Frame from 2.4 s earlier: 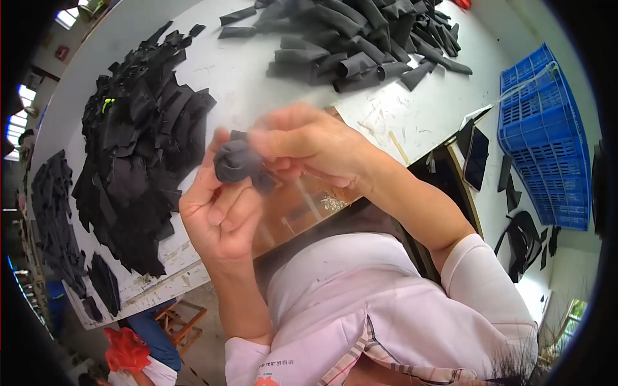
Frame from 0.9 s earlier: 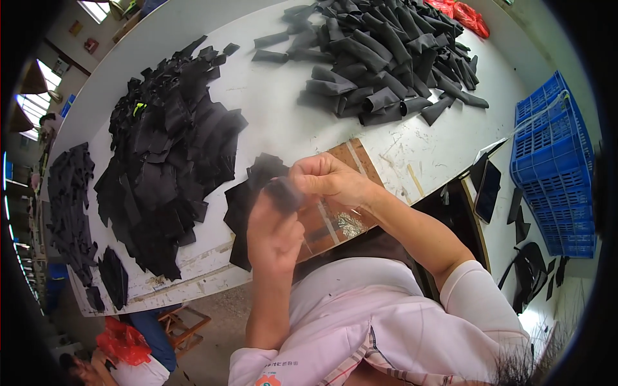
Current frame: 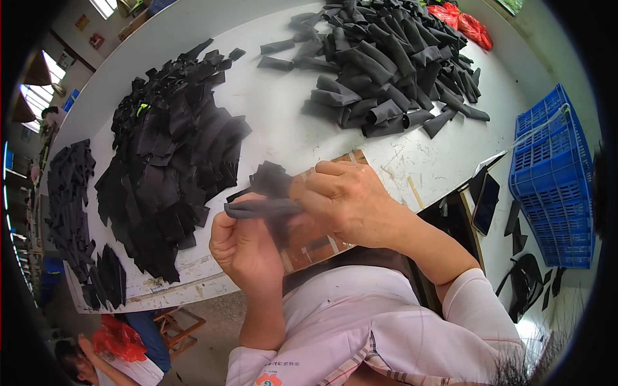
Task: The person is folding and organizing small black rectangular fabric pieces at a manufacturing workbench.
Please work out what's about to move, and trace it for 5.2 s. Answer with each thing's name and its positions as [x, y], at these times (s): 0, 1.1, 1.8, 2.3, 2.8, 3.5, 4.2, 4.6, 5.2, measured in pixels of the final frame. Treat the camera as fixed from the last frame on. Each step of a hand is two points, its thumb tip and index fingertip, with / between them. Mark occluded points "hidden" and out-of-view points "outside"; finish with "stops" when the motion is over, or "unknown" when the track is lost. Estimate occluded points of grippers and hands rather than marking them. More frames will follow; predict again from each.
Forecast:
black fabric sleeve piece: [264, 207] [283, 207] hidden hidden hidden hidden hidden hidden hidden
black fabric sleeve piece: hidden hidden hidden [226, 196] [289, 235] [315, 278] [292, 255] [286, 232] [305, 239]
left hand: [258, 221]/[260, 212] [243, 207]/[254, 202] [288, 219]/[273, 199] [227, 208]/[218, 201] [271, 245]/[266, 231] [289, 276]/[295, 265] [288, 268]/[285, 266] [292, 262]/[285, 257] [296, 265]/[282, 243]
right hand: [302, 227]/[305, 196] [301, 219]/[306, 207] [345, 127]/[336, 148] [340, 172]/[343, 177] [328, 251]/[328, 242] [330, 273]/[331, 265] [312, 265]/[315, 251] [310, 256]/[309, 249] [311, 250]/[317, 258]

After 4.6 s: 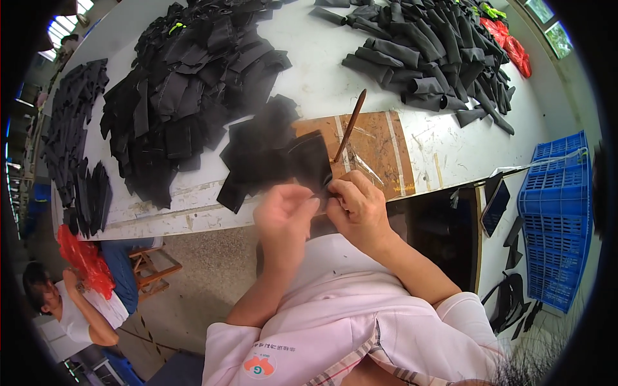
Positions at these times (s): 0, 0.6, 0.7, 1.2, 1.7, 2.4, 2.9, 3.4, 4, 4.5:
black fabric sleeve piece: [311, 166] [333, 176] [339, 207] [335, 190] [348, 129] [320, 101] [361, 132] [355, 124] [330, 121] [353, 126]
left hand: [309, 201]/[304, 192] [315, 204]/[307, 174] [328, 225]/[327, 184] [327, 181]/[328, 169] [307, 98]/[363, 63] [296, 103]/[311, 87] [352, 139]/[334, 104] [342, 117]/[341, 104] [360, 117]/[357, 103] [369, 113]/[365, 114]
right hand: [330, 199]/[331, 191] [337, 189]/[339, 202] [343, 191]/[344, 204] [346, 188]/[354, 187] [374, 103]/[374, 124] [342, 96]/[346, 122] [351, 113]/[348, 131] [353, 121]/[352, 121] [343, 146]/[355, 138] [346, 151]/[344, 141]

